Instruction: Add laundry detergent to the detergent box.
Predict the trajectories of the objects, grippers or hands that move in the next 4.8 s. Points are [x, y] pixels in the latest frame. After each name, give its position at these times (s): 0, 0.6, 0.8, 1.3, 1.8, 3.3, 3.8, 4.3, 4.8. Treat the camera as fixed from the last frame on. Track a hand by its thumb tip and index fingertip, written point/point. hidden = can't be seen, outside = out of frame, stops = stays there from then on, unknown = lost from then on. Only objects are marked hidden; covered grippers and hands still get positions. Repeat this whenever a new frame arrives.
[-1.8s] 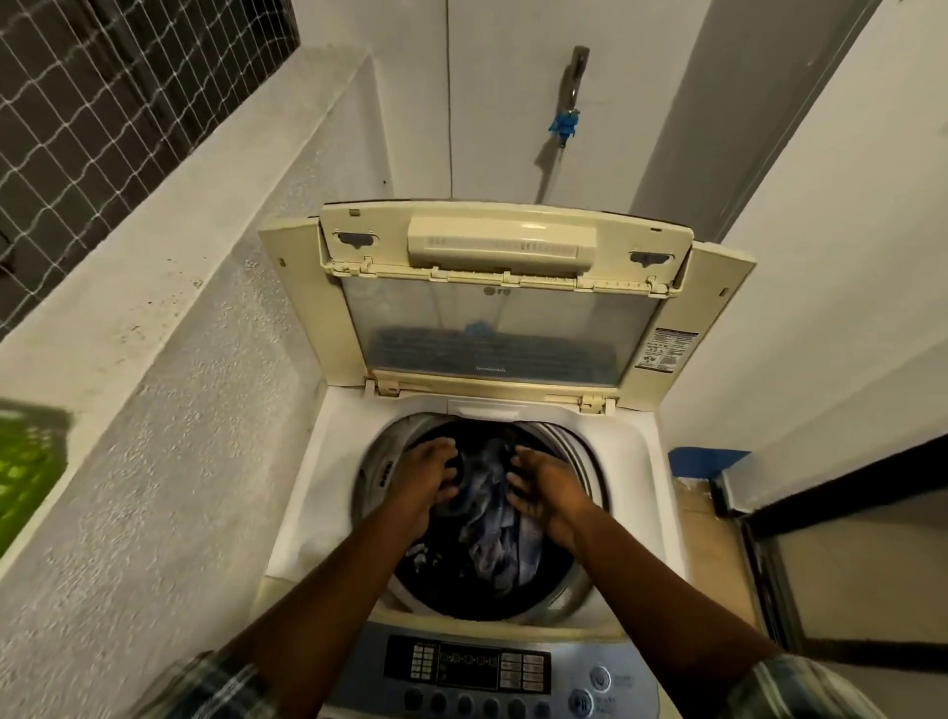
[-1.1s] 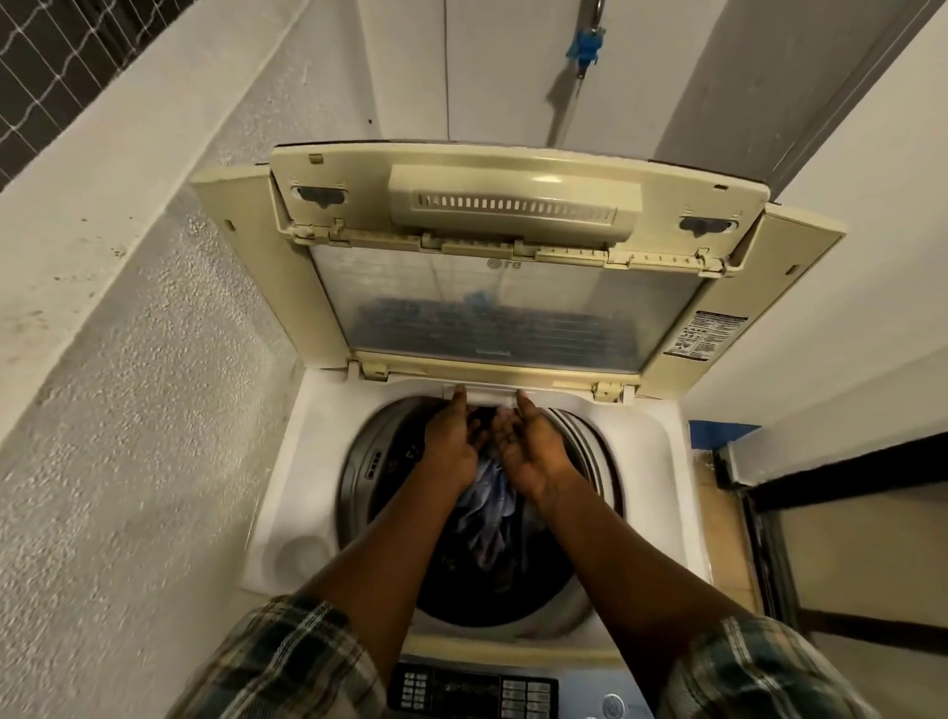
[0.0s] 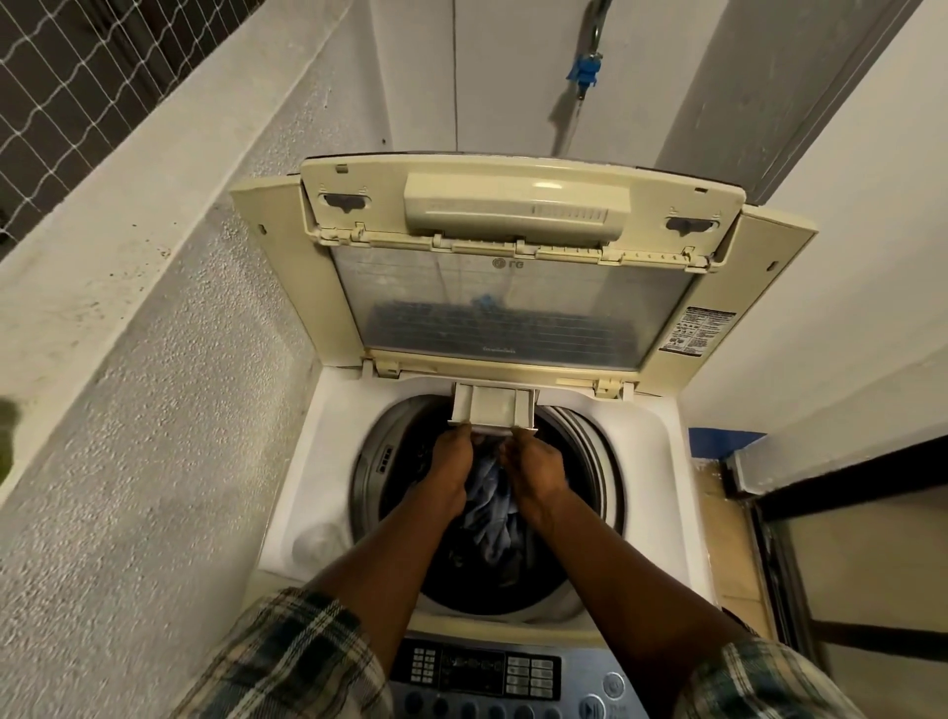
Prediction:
left hand: [470, 426]/[487, 436] [427, 470]/[436, 461] [363, 533]/[380, 514] outside unknown
right hand: [512, 435]/[501, 444] [505, 470]/[496, 471] [450, 507]/[439, 502] outside unknown

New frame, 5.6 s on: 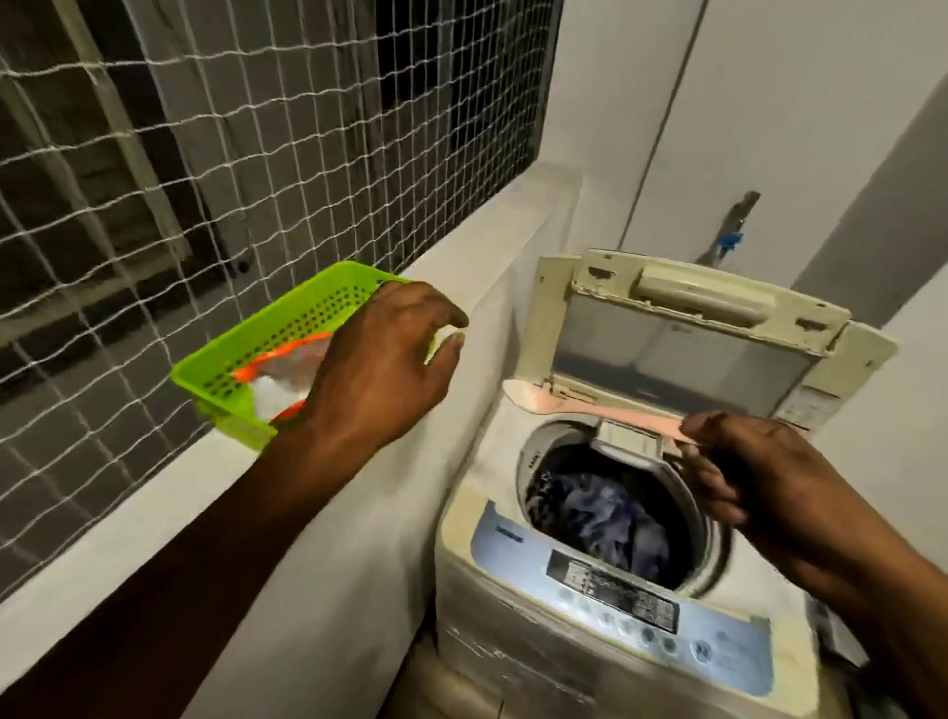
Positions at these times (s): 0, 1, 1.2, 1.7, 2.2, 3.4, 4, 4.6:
orange and blue detergent packet: [289, 377] [289, 377] [289, 377] [289, 377] [289, 377] [324, 368] [335, 374] [322, 381]
pink plastic spoon: [600, 411] [691, 438] [678, 441] [667, 440] [681, 439] [425, 367] [317, 371] hidden
left hand: [455, 335]/[457, 324] [637, 458]/[636, 458] [636, 453]/[635, 453] [629, 452]/[628, 452] [631, 442]/[630, 443] [264, 379]/[270, 364] [241, 386]/[269, 365] [223, 390]/[246, 375]
right hand: [688, 431]/[699, 454] [726, 456]/[723, 476] [699, 448]/[697, 468] [679, 454]/[684, 459] [696, 455]/[700, 462] [520, 374]/[527, 402] [344, 361]/[336, 384] [296, 385]/[341, 419]

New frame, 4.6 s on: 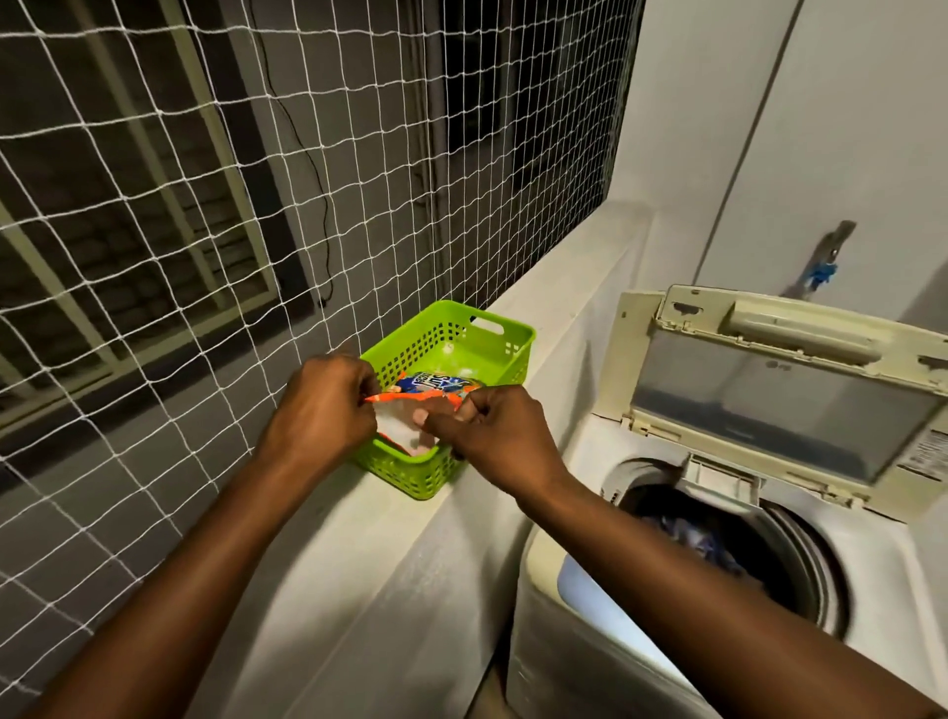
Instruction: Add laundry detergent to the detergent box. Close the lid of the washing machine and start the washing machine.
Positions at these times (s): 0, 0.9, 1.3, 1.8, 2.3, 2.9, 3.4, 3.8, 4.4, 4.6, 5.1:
washing machine lid: [782, 397] [782, 397] [782, 397] [782, 397] [782, 397] [782, 397] [782, 397] [782, 397] [782, 397] [782, 397] [767, 381]
white detergent drawer: [720, 485] [720, 485] [720, 485] [720, 485] [724, 480] [727, 467] [732, 463] [733, 462] [767, 436] stops
left hand: [354, 415]/[372, 403] [647, 406]/[644, 404] [694, 480]/[693, 475] [707, 486]/[702, 475] [698, 504]/[679, 488] [705, 491]/[705, 466] [715, 491]/[720, 468] [718, 473]/[738, 465] [728, 402]/[730, 368] [779, 354]/[780, 308] [786, 329]/[783, 294]
right hand: [423, 414]/[459, 446] [706, 420]/[707, 443] [791, 502]/[796, 509] [771, 512]/[775, 508] [743, 512]/[743, 497] [740, 489]/[742, 490] [736, 499]/[740, 483] [729, 485]/[718, 493] [829, 438]/[845, 409] [843, 372]/[872, 333] [822, 339]/[842, 307]

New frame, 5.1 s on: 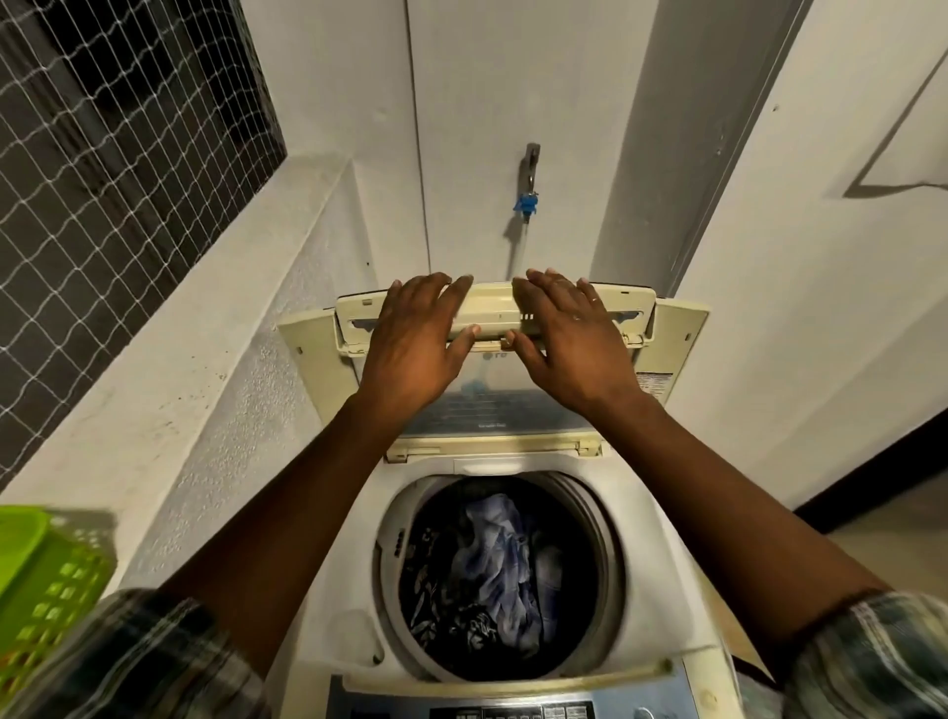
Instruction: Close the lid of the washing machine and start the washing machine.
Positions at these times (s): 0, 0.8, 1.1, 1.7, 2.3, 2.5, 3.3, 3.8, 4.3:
washing machine lid: [493, 368] [502, 465] [503, 508] [501, 545] [502, 553] stops
left hand: [475, 327]/[462, 278] [473, 535]/[465, 473] [476, 631]/[480, 586] [481, 675]/[486, 668] outside/[487, 662] outside/[467, 713] outside outside outside
right hand: [513, 330]/[523, 281] [546, 523]/[542, 471] [552, 627]/[533, 581] [536, 690]/[521, 659] [558, 708]/[532, 655] outside/[639, 683] outside outside outside

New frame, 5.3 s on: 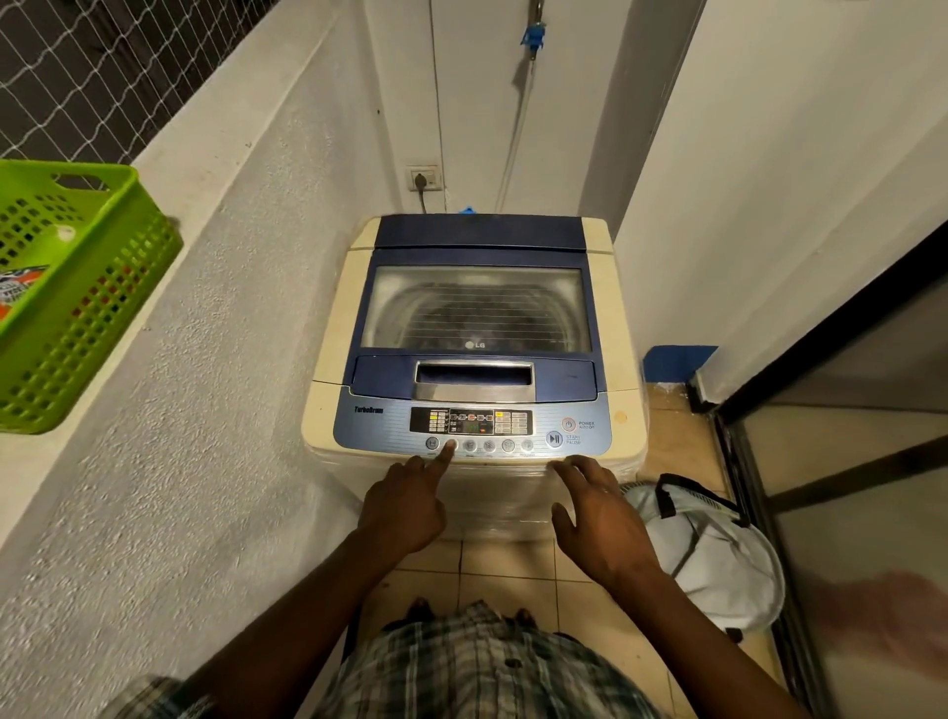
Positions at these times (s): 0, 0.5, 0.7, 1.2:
right hand: [558, 508]/[554, 464] [560, 491]/[556, 438] stops

